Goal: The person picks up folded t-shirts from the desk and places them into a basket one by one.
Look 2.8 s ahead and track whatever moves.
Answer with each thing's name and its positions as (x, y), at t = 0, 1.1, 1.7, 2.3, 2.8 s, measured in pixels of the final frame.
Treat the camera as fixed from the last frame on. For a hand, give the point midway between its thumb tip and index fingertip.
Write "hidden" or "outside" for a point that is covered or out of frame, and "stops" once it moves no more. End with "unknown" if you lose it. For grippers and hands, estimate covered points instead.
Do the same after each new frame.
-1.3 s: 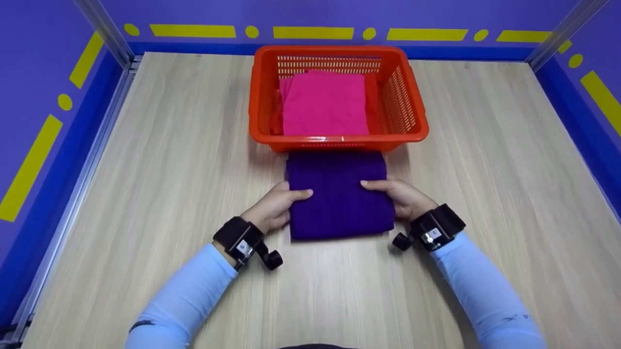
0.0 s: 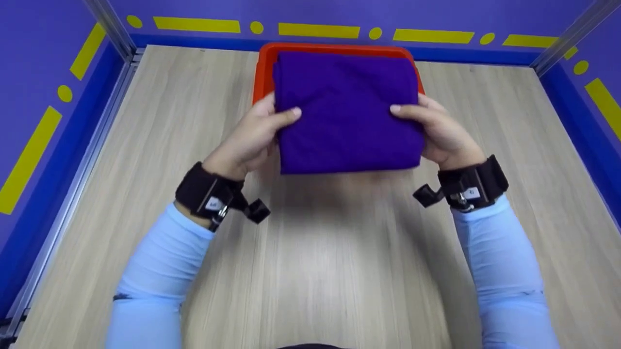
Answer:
folded purple t-shirt: (348, 113) (332, 96) (330, 103) stops
left hand: (307, 104) (289, 96) (298, 110) (295, 117) (299, 118)
right hand: (388, 108) (365, 102) (369, 99) (364, 110) (365, 110)

